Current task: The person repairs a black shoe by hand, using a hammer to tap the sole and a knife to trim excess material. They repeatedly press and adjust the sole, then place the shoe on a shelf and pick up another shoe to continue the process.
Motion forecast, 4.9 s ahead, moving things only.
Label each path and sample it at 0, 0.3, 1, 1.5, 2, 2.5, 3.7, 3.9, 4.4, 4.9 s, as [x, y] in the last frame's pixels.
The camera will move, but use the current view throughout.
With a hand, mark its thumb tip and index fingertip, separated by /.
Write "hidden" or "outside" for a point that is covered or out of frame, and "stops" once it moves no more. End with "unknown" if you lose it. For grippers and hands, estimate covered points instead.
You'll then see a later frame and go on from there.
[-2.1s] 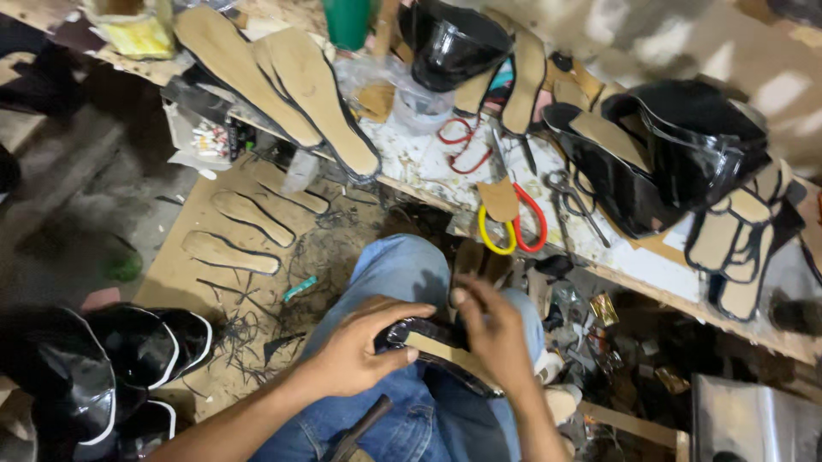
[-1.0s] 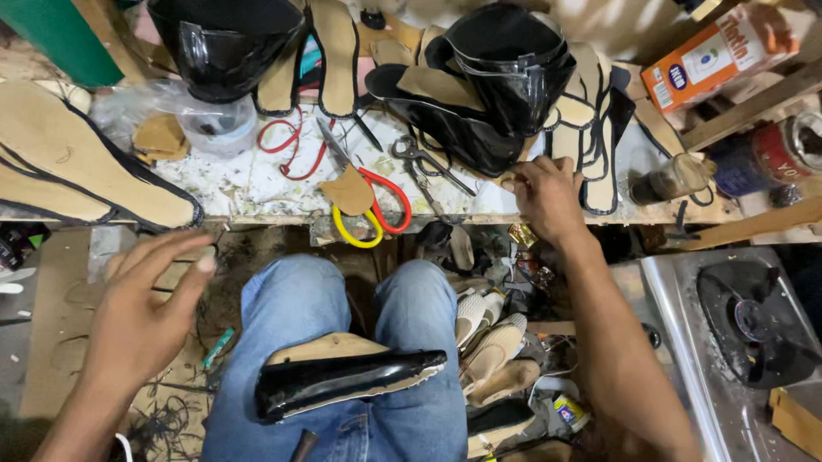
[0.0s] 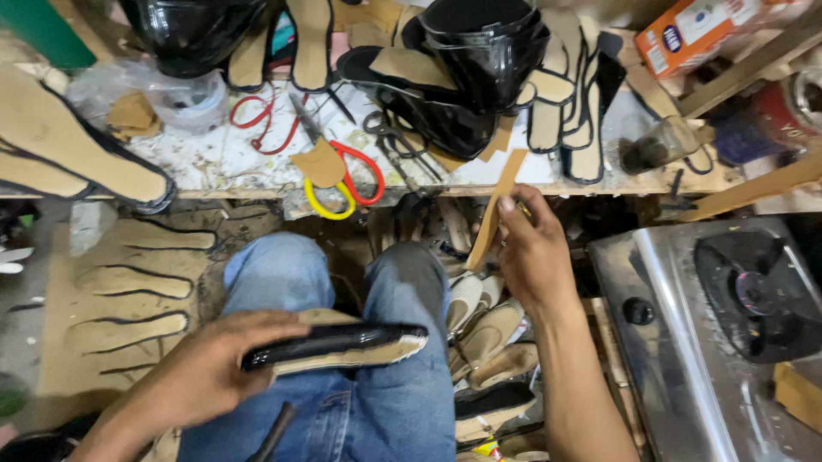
black patent shoe on a last: [334, 345] [328, 315] [330, 312] [323, 311] [328, 317] [299, 297] [242, 306] [219, 299] [219, 240] [196, 259]
tan cardboard strip: [496, 208] [366, 297] [336, 324] [326, 319] [323, 324] hidden hidden hidden hidden hidden
left hand: [266, 378]/[304, 327] [293, 330]/[287, 274] [285, 326]/[270, 301] [288, 318]/[277, 300] [278, 322]/[267, 298] [307, 314]/[306, 250] [129, 303]/[239, 255] [126, 255]/[248, 237] [105, 206]/[221, 189] [31, 152]/[138, 125]
right hand: [508, 205]/[501, 198] [383, 306]/[378, 289] [372, 322]/[371, 323] [365, 309]/[391, 298] [406, 325]/[434, 290] [376, 407]/[400, 319] [323, 433]/[329, 314] [313, 408]/[301, 318] [218, 397]/[283, 271] [283, 357]/[288, 258]

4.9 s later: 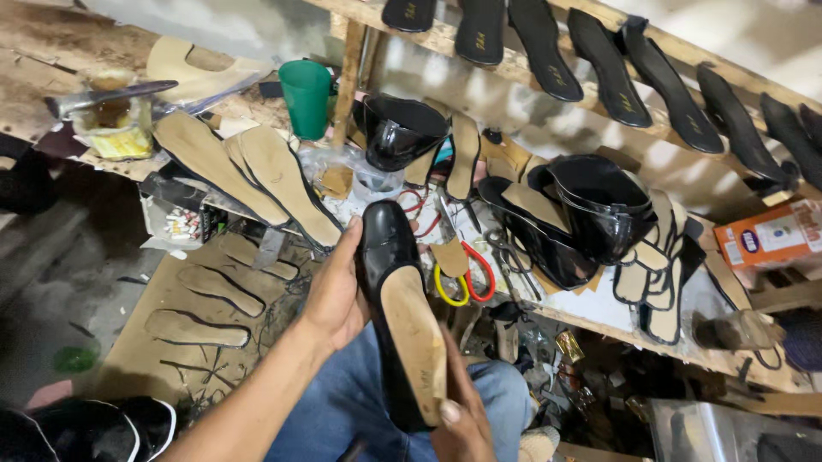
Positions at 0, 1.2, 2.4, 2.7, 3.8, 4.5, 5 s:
black patent shoe on a last: [402, 314] [407, 295] [556, 419] [533, 414] [263, 355] [298, 319] [306, 312]
left hand: [352, 220]/[403, 218] [375, 232]/[424, 246] [377, 349]/[390, 335] [466, 440]/[476, 395] [259, 358]/[268, 357] [303, 343]/[293, 331] [336, 314]/[342, 305]
right hand: [451, 412]/[440, 331] [453, 404]/[469, 323] outside/[593, 453] outside [375, 432]/[375, 404] [377, 407]/[380, 384] [811, 279]/outside

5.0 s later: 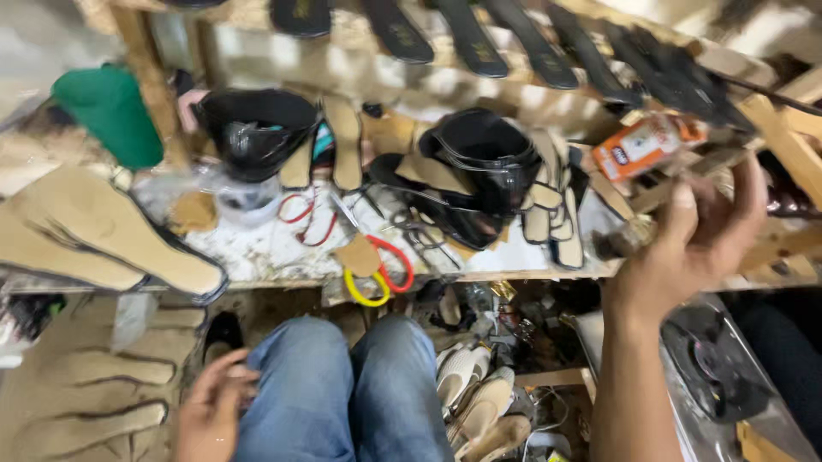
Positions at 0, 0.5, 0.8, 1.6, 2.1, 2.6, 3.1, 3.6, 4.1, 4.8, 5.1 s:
bare wooden shoe last: hidden hidden hidden hidden hidden hidden hidden hidden hidden [382, 444] [352, 431]
beige shoe on a last: [482, 408] [482, 408] [482, 408] [485, 410] [487, 411] [468, 451] outside [478, 459] stops
left hand: [241, 360]/[247, 345] [382, 363]/[383, 345] [370, 359]/[372, 343] [362, 374]/[361, 361] [357, 401]/[355, 388] [363, 384]/[361, 373] [377, 379]/[372, 367] [380, 387]/[371, 365] [352, 398]/[342, 381] [423, 401]/[418, 370] [368, 385]/[365, 349]
right hand: [674, 191]/[720, 163] [615, 111]/[675, 57] [623, 122]/[655, 97] [494, 380]/[493, 349] [466, 428]/[510, 430] [501, 422]/[536, 442] [505, 414]/[534, 404] [416, 296]/[418, 298] [440, 307]/[434, 315] [493, 447]/[467, 432] [423, 449]/[401, 416]

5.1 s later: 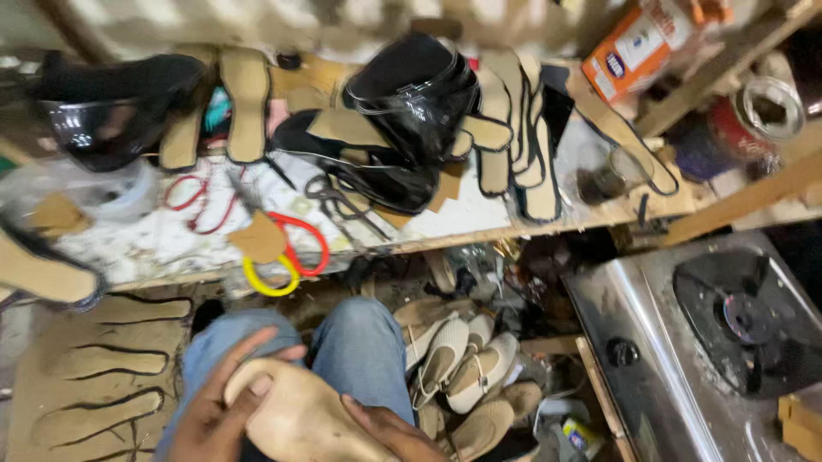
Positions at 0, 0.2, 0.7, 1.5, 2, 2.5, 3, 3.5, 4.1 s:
bare wooden shoe last: [308, 417] [286, 431] [311, 442] [282, 424] stops
stack of black shoe uppers: [414, 96] [414, 96] [414, 96] [385, 62] [302, 82] [334, 44] hidden hidden hidden
left hand: [261, 384]/[270, 340] [230, 388]/[232, 345] [288, 421]/[305, 388] [384, 63]/[364, 32] [332, 74]/[295, 34] [358, 99]/[322, 64] [499, 293]/[483, 269] outside outside
right hand: [362, 440]/[344, 403] [335, 456]/[316, 423] [477, 352]/[487, 313] [454, 112]/[517, 82] [452, 118]/[513, 83] [465, 237]/[481, 197] outside outside outside

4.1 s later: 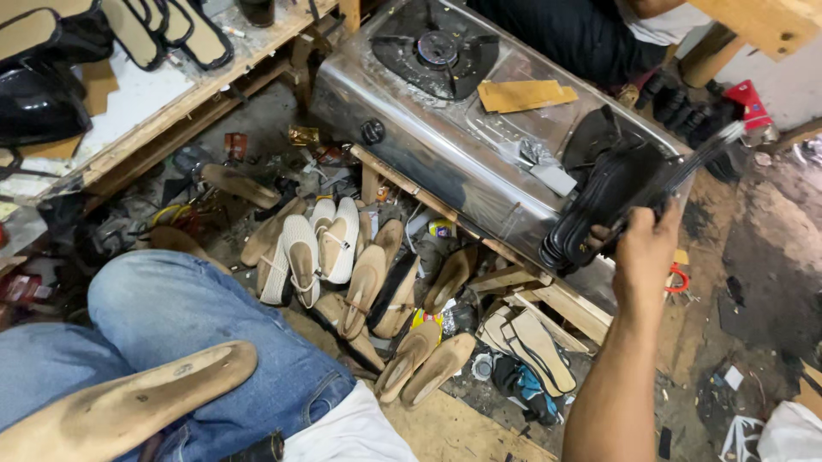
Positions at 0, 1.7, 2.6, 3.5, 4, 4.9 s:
bare wooden shoe last: [122, 408] [122, 408] [65, 333] [62, 338] [51, 354] [35, 331]
black and tan insole: [681, 173] hidden outside [41, 339] [23, 364] [14, 340]
stack of black insoles: [604, 205] [547, 183] hidden hidden hidden hidden
left hand: [256, 215]/[248, 194] outside outside [16, 400]/outside [13, 419]/outside outside
right hand: [629, 204]/[663, 182] [535, 211]/[594, 187] [106, 371]/[104, 315] [98, 352]/[54, 290] [48, 390]/outside [64, 370]/outside

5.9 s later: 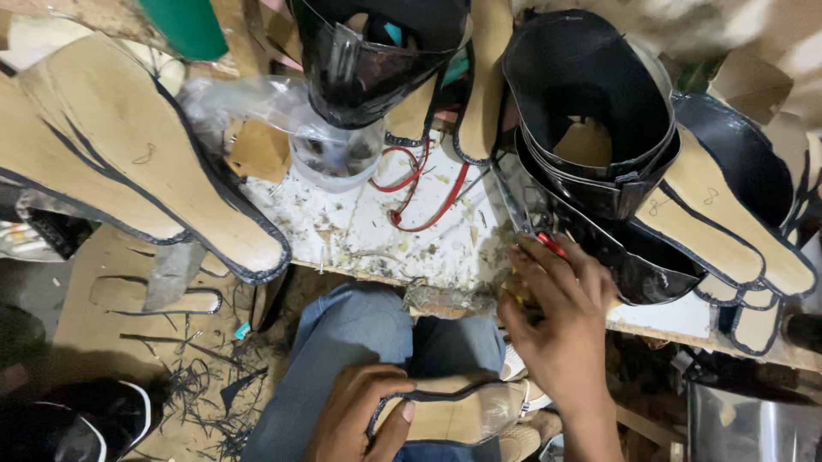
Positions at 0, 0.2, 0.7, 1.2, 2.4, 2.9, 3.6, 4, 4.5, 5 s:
bare wooden shoe last: [447, 407] [450, 404] [457, 420] [472, 456] outside outside outside outside outside outside
black and tan insole: [447, 416] [450, 414] [457, 427] outside outside outside outside outside outside outside
red and yellow scissors: [533, 244] [536, 248] [555, 291] stops
left hand: [407, 406]/[405, 386] [409, 406]/[409, 386] [412, 411]/[409, 391] [428, 437]/[427, 414] outside/[423, 442] outside outside outside outside outside
right hand: [500, 298]/[512, 249] [478, 283]/[492, 254] [491, 232]/[502, 220] [502, 282]/[511, 234] outside/[567, 449] outside outside outside outside outside

